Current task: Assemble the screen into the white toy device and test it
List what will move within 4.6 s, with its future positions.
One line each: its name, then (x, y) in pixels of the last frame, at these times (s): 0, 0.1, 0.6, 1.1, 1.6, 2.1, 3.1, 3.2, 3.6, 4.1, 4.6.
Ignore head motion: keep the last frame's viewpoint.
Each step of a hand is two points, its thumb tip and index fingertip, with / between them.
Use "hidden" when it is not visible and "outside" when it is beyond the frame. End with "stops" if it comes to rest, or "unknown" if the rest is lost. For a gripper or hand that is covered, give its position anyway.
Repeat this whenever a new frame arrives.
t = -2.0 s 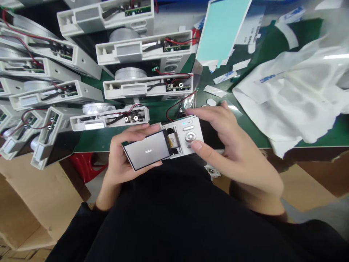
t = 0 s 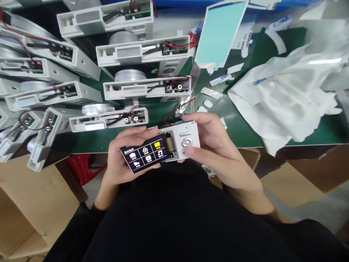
right hand: (182, 147)/(183, 120) (182, 147)/(183, 121) (183, 141)/(182, 121) (176, 141)/(181, 122) (177, 144)/(182, 122) (178, 142)/(182, 122) (178, 143)/(181, 122) (177, 143)/(182, 122) (177, 143)/(181, 121) (180, 143)/(176, 127) (185, 141)/(183, 118)

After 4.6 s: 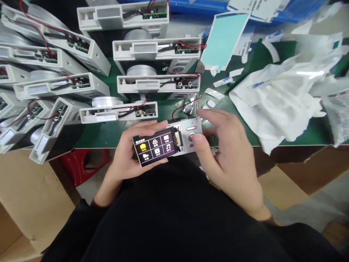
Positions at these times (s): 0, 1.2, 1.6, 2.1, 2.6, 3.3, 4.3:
white toy camera body: (174, 139) (175, 139) (176, 138) (165, 133) (176, 139) (179, 136) (175, 138)
LCD screen panel: (155, 147) (156, 146) (156, 146) (162, 152) (214, 143) (207, 146) (181, 149)
left hand: (169, 166)/(156, 134) (169, 160)/(156, 131) (170, 159)/(157, 132) (172, 160)/(163, 128) (172, 159)/(172, 132) (171, 150)/(180, 138) (174, 162)/(168, 136)
right hand: (193, 135)/(192, 113) (203, 154)/(195, 133) (204, 156)/(195, 133) (182, 145)/(159, 125) (185, 155)/(187, 123) (184, 162)/(187, 121) (179, 160)/(175, 128)

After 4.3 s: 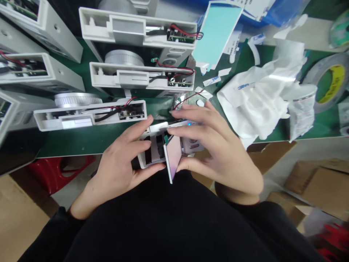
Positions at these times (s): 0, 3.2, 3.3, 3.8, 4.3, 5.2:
white toy camera body: (166, 143) (178, 160) (175, 154) (169, 146) (171, 144) (167, 143)
LCD screen panel: (173, 156) (213, 174) (216, 174) (199, 160) (189, 157) (161, 148)
right hand: (171, 169)/(166, 131) (188, 177)/(177, 160) (185, 187)/(181, 152) (174, 185)/(177, 135) (171, 167)/(171, 133) (163, 166)/(158, 132)

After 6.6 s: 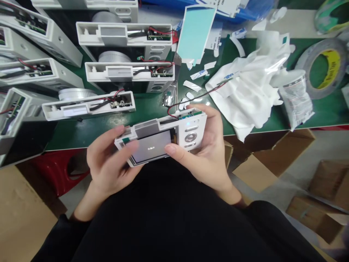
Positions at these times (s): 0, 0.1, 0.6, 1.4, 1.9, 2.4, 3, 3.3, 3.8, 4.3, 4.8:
white toy camera body: (162, 137) (161, 139) (148, 144) (151, 144) (151, 144) (153, 145) (149, 144) (150, 143) (149, 143) (146, 139) (146, 140)
LCD screen panel: (151, 146) (148, 148) (137, 153) (141, 155) (141, 154) (146, 153) (141, 150) (141, 150) (138, 149) (139, 149) (134, 145)
right hand: (167, 142)/(184, 111) (166, 144)/(182, 113) (156, 155)/(170, 112) (151, 140)/(166, 118) (151, 140)/(165, 115) (145, 146)/(168, 120) (146, 151)/(163, 107) (153, 157)/(162, 111) (163, 148)/(164, 107) (151, 136)/(159, 109) (175, 128)/(159, 104)

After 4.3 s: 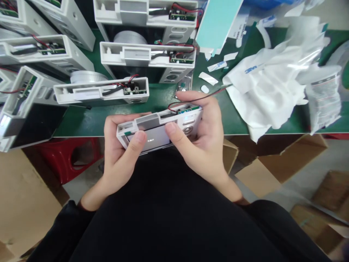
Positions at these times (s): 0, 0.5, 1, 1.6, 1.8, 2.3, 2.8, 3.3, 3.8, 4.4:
white toy camera body: (159, 130) (159, 130) (161, 133) (158, 130) (158, 130) (157, 130) (157, 127) (134, 129) (154, 128) (154, 125)
LCD screen panel: (151, 139) (146, 135) (149, 139) (148, 135) (149, 135) (148, 133) (150, 129) (135, 131) (145, 130) (145, 126)
clear screen film with green tab: hidden hidden hidden hidden hidden hidden (149, 129) (132, 121) outside hidden
left hand: (142, 131)/(138, 120) (133, 119)/(132, 117) (162, 168)/(125, 105) (155, 158)/(132, 111) (157, 156)/(132, 109) (162, 151)/(135, 100) (158, 153)/(130, 102) (152, 147)/(123, 102) (143, 139)/(129, 108) (141, 133)/(127, 105)
right hand: (164, 127)/(176, 97) (194, 118)/(178, 90) (195, 113)/(177, 109) (184, 110)/(171, 109) (186, 106)/(172, 112) (186, 108)/(171, 109) (167, 127)/(160, 123) (130, 117)/(134, 119) outside unknown

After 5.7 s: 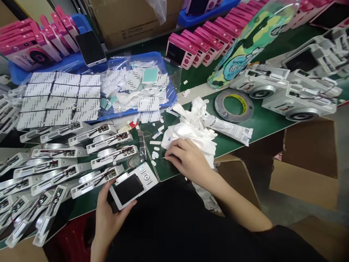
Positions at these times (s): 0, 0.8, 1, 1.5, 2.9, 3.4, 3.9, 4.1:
bunch of white backing paper scraps: (158, 133) (158, 133) (145, 119) (149, 121) (151, 96) hidden hidden hidden
small white sticker scraps: hidden hidden hidden hidden (149, 141) (151, 141) (131, 72) hidden
right hand: (167, 154)/(166, 158) (147, 101)/(147, 90) (141, 122)/(146, 120) (143, 130)/(147, 125) (134, 100)/(139, 102) (155, 140)/(154, 141) (142, 81)/(133, 76) (151, 74)/(145, 72)

